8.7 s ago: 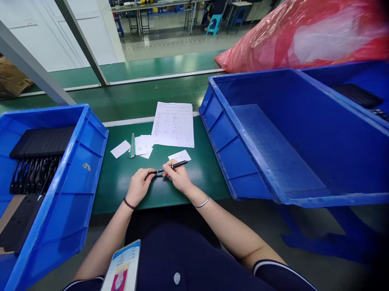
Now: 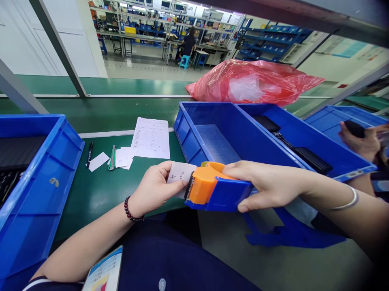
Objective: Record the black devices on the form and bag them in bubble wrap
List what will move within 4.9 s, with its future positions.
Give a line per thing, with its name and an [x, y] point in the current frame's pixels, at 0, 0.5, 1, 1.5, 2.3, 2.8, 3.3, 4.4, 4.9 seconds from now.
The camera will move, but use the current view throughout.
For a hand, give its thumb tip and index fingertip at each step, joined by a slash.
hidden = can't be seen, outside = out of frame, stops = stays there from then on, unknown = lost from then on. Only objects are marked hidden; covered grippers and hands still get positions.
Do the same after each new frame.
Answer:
white handwritten label card: [181, 176] [164, 179] [155, 182] [153, 175] [147, 151] [135, 121] [221, 150] [295, 209] [290, 205]
orange and blue tape dispenser: [216, 188] [221, 183] [220, 183] [217, 179] outside outside outside hidden hidden
left hand: [189, 182]/[188, 174] [176, 179]/[170, 179] [165, 180]/[159, 182] [160, 174]/[160, 176] [148, 139]/[149, 143] [130, 118]/[131, 119] [209, 151]/[214, 148] [296, 212]/[296, 196] [291, 215]/[285, 194]
right hand: [237, 208]/[232, 192] [243, 206]/[242, 190] [247, 204]/[242, 192] [237, 203]/[241, 191] outside outside [238, 162]/[226, 154] [300, 198]/[288, 201] [288, 188]/[299, 196]

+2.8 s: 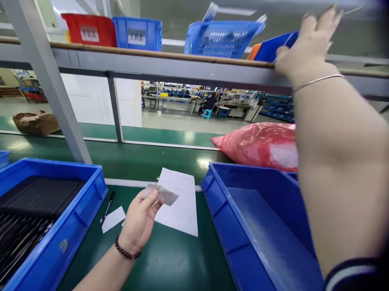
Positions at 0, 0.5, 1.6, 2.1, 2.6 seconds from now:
white handwritten label card: [162, 194] outside outside outside hidden
left hand: [157, 191]/[158, 190] outside/[284, 287] unknown
right hand: [272, 47]/[301, 26] outside outside outside unknown

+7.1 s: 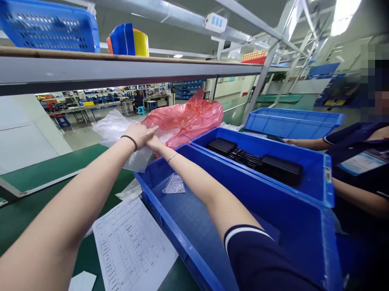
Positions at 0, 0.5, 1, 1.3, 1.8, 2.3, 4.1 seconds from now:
large red plastic bag: [184, 121] [177, 125] [171, 126] [171, 125] [170, 127] stops
bunch of bubble wrap bags: [120, 136] [117, 174] [110, 166] [106, 168] [105, 173] [57, 218] [56, 228]
left hand: [145, 139]/[157, 128] [125, 173]/[135, 162] [114, 163]/[117, 164] [106, 172]/[114, 168] [101, 183]/[109, 178] [76, 231]/[79, 210] [125, 197]/[127, 191]
right hand: [132, 140]/[129, 135] [143, 155]/[147, 156] [147, 154]/[156, 154] [147, 155]/[153, 155] [147, 156]/[152, 158] [139, 158]/[142, 158] [173, 175]/[174, 170]

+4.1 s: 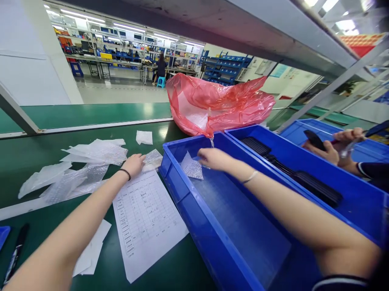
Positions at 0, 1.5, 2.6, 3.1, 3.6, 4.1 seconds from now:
bunch of bubble wrap bags: hidden hidden hidden [148, 101] [91, 164] [76, 172]
left hand: [144, 165]/[145, 160] [111, 187]/[111, 176] unknown

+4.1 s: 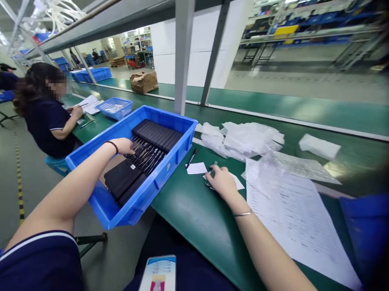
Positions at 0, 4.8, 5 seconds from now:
green utility knife: [210, 175] [245, 174] [245, 174]
bunch of black devices with cables: [129, 170] [220, 157] [206, 165]
left hand: [135, 152]/[129, 152] [217, 160]/[213, 164] [213, 169]/[207, 173]
right hand: [208, 173]/[212, 168] [209, 163]/[218, 155] [208, 165]/[219, 155]

